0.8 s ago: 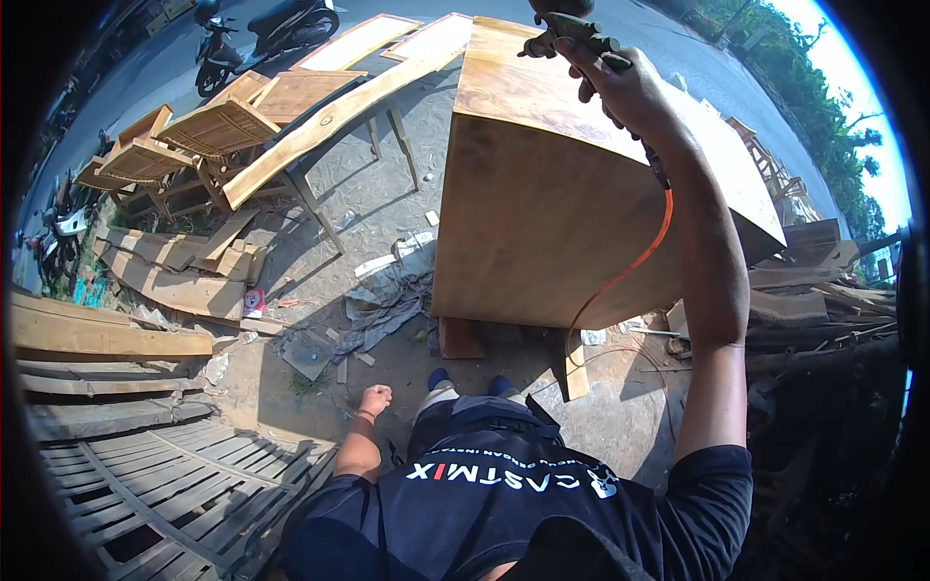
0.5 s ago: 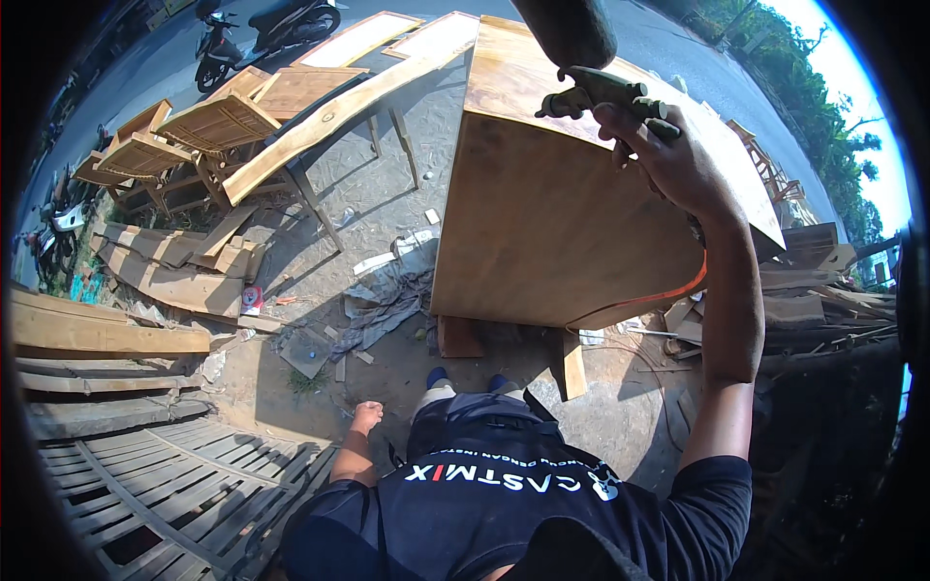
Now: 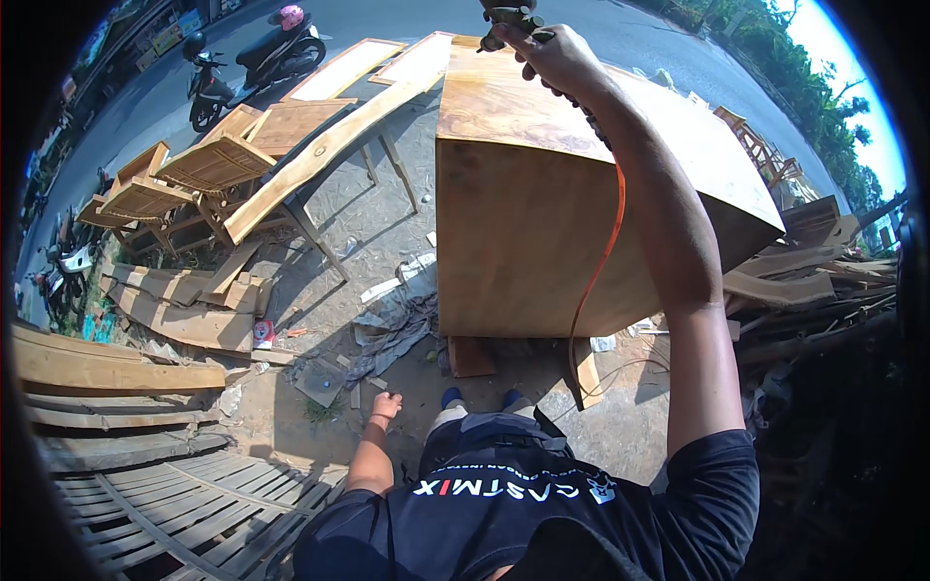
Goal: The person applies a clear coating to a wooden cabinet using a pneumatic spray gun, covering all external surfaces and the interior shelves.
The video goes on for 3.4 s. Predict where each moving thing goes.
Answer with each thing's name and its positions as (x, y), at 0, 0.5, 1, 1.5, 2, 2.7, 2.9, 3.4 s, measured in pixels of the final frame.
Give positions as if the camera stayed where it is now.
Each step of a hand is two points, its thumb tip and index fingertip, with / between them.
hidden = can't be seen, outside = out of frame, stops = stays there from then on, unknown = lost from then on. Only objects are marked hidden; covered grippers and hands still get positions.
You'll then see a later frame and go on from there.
pneumatic spray gun: (511, 22) (662, 70) (744, 121) (782, 155) (784, 149) (701, 75) (672, 50) (520, 11)
orange air hose: (610, 247) (690, 265) (738, 278) (752, 298) (750, 294) (734, 247) (718, 235) (620, 202)
left hand: (400, 394)/(400, 397) (394, 424)/(396, 427) (424, 395)/(425, 396) (444, 398)/(445, 396) (443, 403)/(443, 401) (425, 393)/(426, 396) (416, 388)/(416, 388) (399, 413)/(400, 417)

